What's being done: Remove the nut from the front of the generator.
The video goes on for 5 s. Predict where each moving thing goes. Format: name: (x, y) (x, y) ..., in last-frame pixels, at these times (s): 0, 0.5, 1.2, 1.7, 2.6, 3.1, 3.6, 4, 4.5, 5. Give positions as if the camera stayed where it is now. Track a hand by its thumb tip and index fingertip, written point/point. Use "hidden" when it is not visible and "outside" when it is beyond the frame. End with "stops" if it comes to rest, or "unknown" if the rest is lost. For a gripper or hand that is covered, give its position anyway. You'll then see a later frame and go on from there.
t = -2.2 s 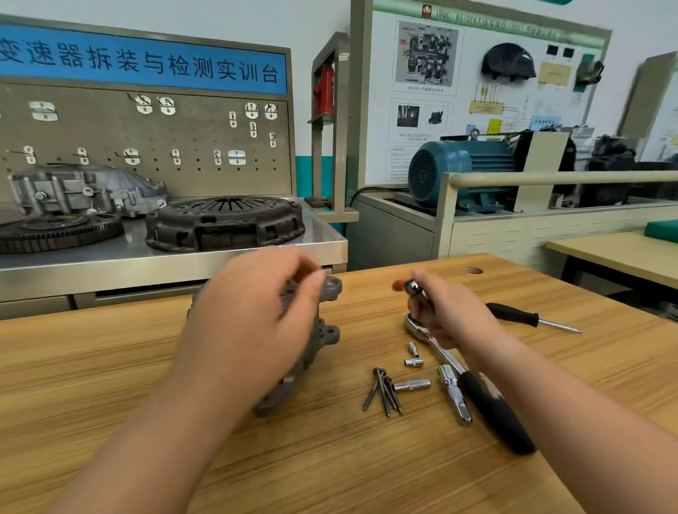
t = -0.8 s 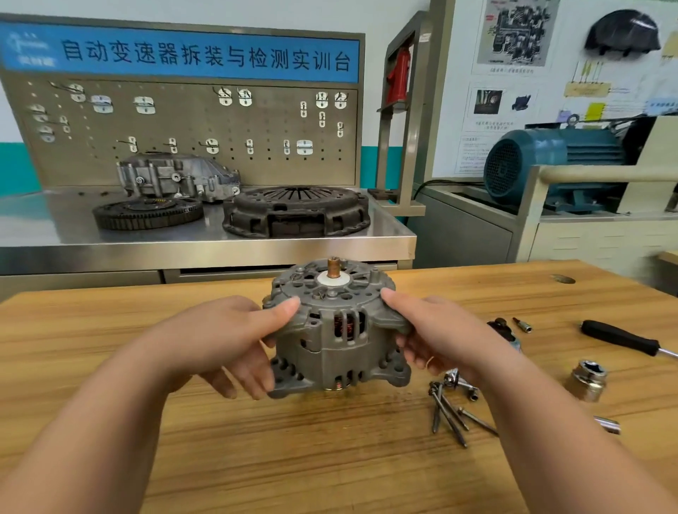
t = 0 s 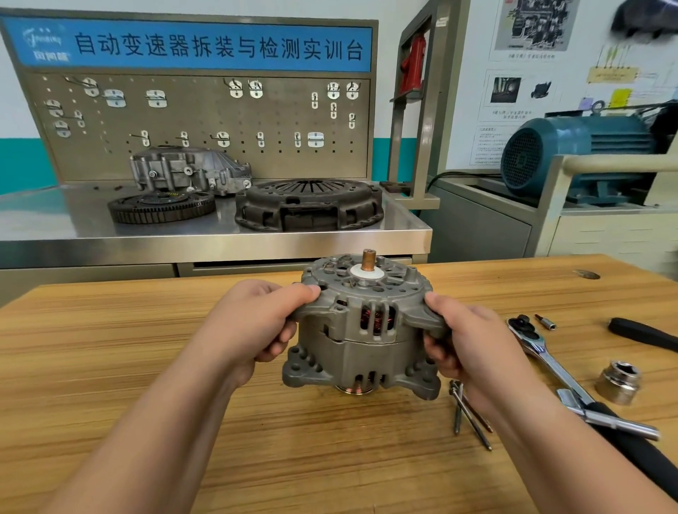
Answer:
grey alternator with pulley: (362, 329) (358, 333) (370, 360) (321, 333) (298, 327) (339, 345) (342, 357) (319, 359) stops
large chrome socket: (620, 383) (620, 383) (620, 383) (620, 383) (620, 383) (620, 383) (620, 383) (620, 380) (620, 377) (577, 343)
left hand: (317, 287)/(296, 322) (313, 295)/(302, 335) (302, 318)/(304, 363) (241, 269)/(246, 305) (240, 285)/(232, 304) (255, 316)/(267, 335) (258, 293)/(285, 299) (519, 360)/(525, 325) (567, 408)/(571, 381) (599, 380)/(582, 347)
right hand: (421, 293)/(425, 326) (417, 289)/(417, 330) (453, 304)/(418, 315) (367, 281)/(376, 313) (340, 329)/(352, 321) (374, 318)/(394, 307) (368, 315)/(378, 266) (550, 316)/(552, 303) (595, 381)/(612, 352) (552, 341)/(567, 345)

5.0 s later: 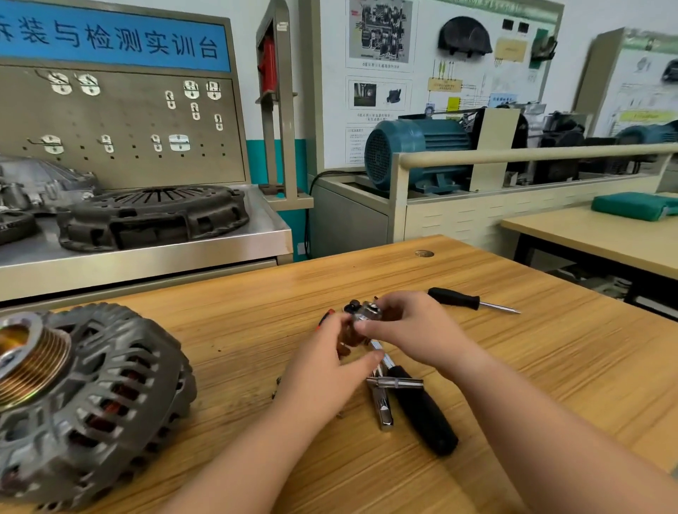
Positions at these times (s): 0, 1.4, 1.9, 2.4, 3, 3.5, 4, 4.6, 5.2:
large black-handled ratchet wrench: (398, 375) (420, 370) (429, 354) (422, 379) (396, 385) (374, 389) (380, 392) (457, 381) (458, 391)
large chrome socket: (363, 321) (327, 342) (316, 319) (310, 291) (307, 274) (304, 273) (294, 284) (415, 270) (416, 281)
short chrome extension bar: (381, 401) (381, 401) (381, 401) (381, 401) (381, 401) hidden hidden (390, 398) (364, 299)
left hand: (385, 349)/(370, 323) (338, 343)/(326, 323) (331, 326)/(326, 304) (332, 301)/(325, 282) (314, 299)/(321, 266) (305, 295)/(311, 272) (315, 303)/(316, 228) (370, 370)/(391, 368) (371, 305)/(359, 313)
right hand: (352, 322)/(365, 323) (370, 338)/(391, 344) (395, 232)/(386, 285) (371, 250)/(375, 315) (347, 253)/(354, 323) (340, 250)/(337, 316) (348, 253)/(339, 320) (457, 254)/(409, 282) (427, 273)/(406, 283)

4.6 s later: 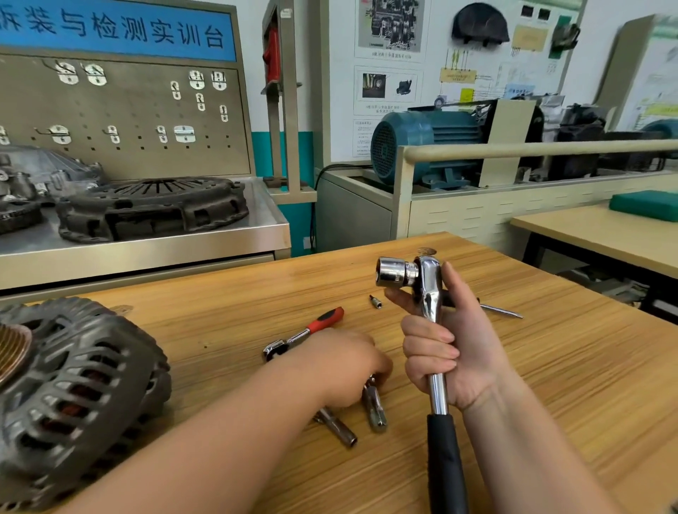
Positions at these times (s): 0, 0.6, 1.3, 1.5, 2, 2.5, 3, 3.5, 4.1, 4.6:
large black-handled ratchet wrench: (438, 394) (438, 405) (406, 404) (390, 413) (392, 410) (492, 386) (418, 409) (424, 408) (411, 409) (421, 403)
large chrome socket: (394, 272) (397, 284) (355, 304) (339, 316) (330, 311) (270, 276) (315, 323) (357, 367) stops
short chrome extension bar: (373, 405) (343, 301) (327, 283) (310, 304) (314, 305) (238, 274) (363, 352) (351, 338) (327, 291) (344, 302)
left hand: (356, 373)/(379, 372) (357, 306)/(343, 314) (367, 274)/(355, 269) (348, 297)/(342, 302) (348, 304)/(347, 312) (283, 264)/(289, 274) (379, 359)/(368, 338) (374, 330)/(356, 349) (324, 268)/(330, 280) (341, 291)/(344, 297)
right hand: (447, 255)/(394, 284) (414, 275)/(393, 284) (384, 275)/(353, 307) (370, 301)/(342, 312) (368, 305)/(348, 310) (478, 262)/(455, 250) (394, 309)/(377, 312) (403, 308)/(384, 312) (386, 300)/(370, 302) (406, 295)/(387, 293)

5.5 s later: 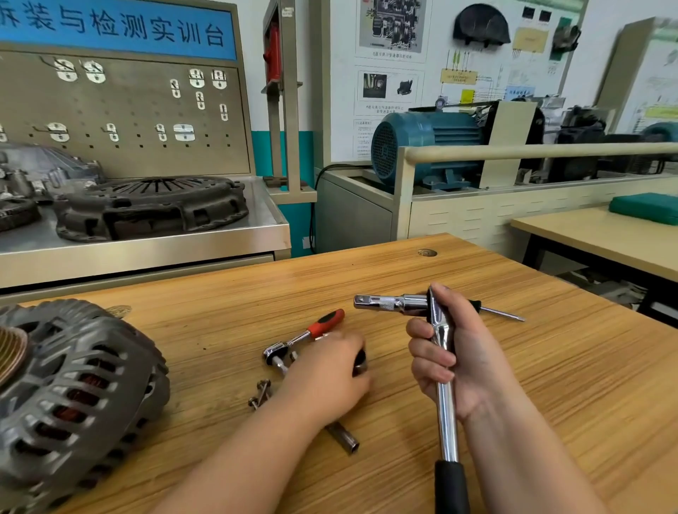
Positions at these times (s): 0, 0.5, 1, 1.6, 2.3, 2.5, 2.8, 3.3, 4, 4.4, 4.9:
grey alternator with pulley: (66, 401) (66, 401) (66, 401) (66, 401) (13, 422) (21, 421) (55, 410) (86, 388) (95, 396) stops
large black-handled ratchet wrench: (446, 419) (426, 421) (397, 384) (268, 430) outside outside outside (251, 330) (148, 197) (98, 193) (52, 153)
large chrome socket: (359, 360) (321, 317) (289, 288) (10, 264) outside outside outside outside hidden hidden hidden
short chrome extension bar: (389, 303) (364, 314) (333, 289) (146, 245) outside outside outside (105, 283) (146, 243) (107, 253) (85, 280)
left hand: (381, 366)/(366, 354) (318, 292)/(323, 311) (278, 272)/(286, 294) (109, 218)/(109, 265) outside outside (49, 406)/outside (90, 396)/outside (194, 264)/(197, 284) (174, 260)/(137, 315) (141, 289)/(140, 311)
right hand: (428, 281)/(427, 307) (393, 295)/(393, 313) (362, 277)/(366, 293) (176, 204)/(205, 233) outside outside outside (93, 246)/(129, 239) (72, 168)/(145, 221) (0, 186)/(113, 200) outside/(30, 228)

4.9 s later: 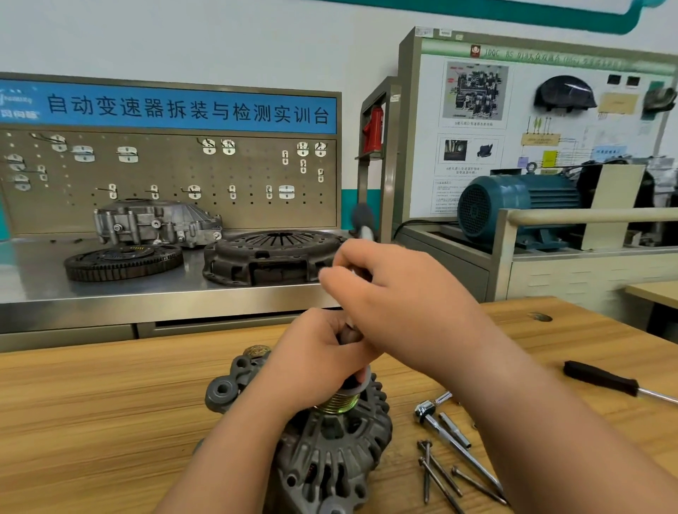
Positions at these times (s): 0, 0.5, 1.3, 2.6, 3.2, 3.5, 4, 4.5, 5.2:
large black-handled ratchet wrench: (366, 238) (254, 236) (236, 240) (355, 223) (394, 233) (321, 225) (347, 229) (283, 232) (371, 228)
short chrome extension bar: (350, 333) (348, 320) (351, 333) (364, 324) (363, 321) (368, 322) (356, 321) (365, 323) (365, 325)
left hand: (375, 343)/(361, 361) (379, 314)/(356, 371) (392, 330)/(373, 374) (393, 343)/(399, 368) (373, 341)/(385, 376) (394, 333)/(399, 360) (367, 333)/(381, 382) (393, 332)/(397, 354) (383, 340)/(393, 380)
right hand: (321, 266)/(338, 291) (302, 263)/(266, 273) (305, 293)/(285, 298) (347, 281)/(332, 273) (352, 265)/(350, 246) (347, 289)/(328, 267) (330, 268)/(342, 266) (344, 296)/(343, 280) (348, 278)/(361, 277)

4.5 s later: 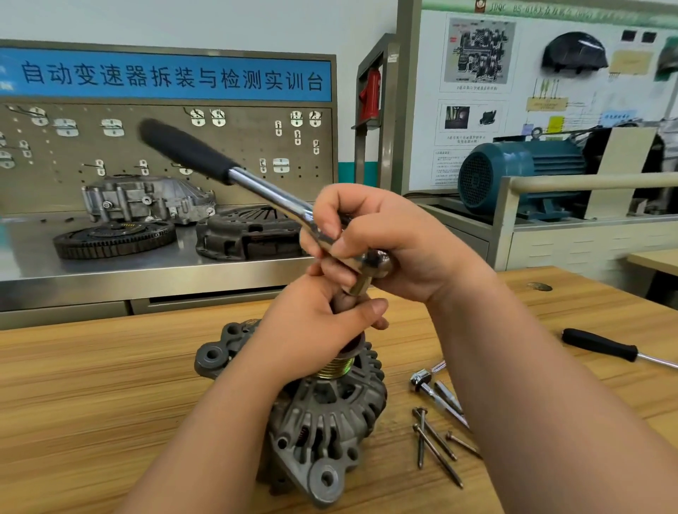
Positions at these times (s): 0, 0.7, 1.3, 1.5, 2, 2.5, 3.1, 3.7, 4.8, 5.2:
large black-handled ratchet wrench: (260, 189) (359, 183) (350, 186) (382, 193) (237, 192) (350, 186) (378, 197) (213, 200) (215, 198) (364, 173)
short chrome extension bar: (355, 288) (355, 290) (345, 288) (353, 287) (348, 299) (354, 287) (351, 289) (349, 300) (347, 305) (358, 290)
left hand: (386, 298)/(390, 321) (375, 307)/(384, 347) (355, 306)/(361, 350) (359, 311)/(356, 343) (376, 305)/(386, 322) (362, 312)/(362, 344) (353, 312)/(362, 341) (373, 306)/(386, 316) (380, 293)/(379, 321) (371, 296)/(371, 339)
right hand: (331, 259)/(329, 241) (335, 240)/(349, 238) (324, 227)/(332, 231) (340, 227)/(352, 228) (317, 274)/(317, 254) (331, 237)/(332, 219) (335, 228)/(335, 212) (336, 274)/(303, 240) (310, 288)/(264, 287) (344, 226)/(318, 224)

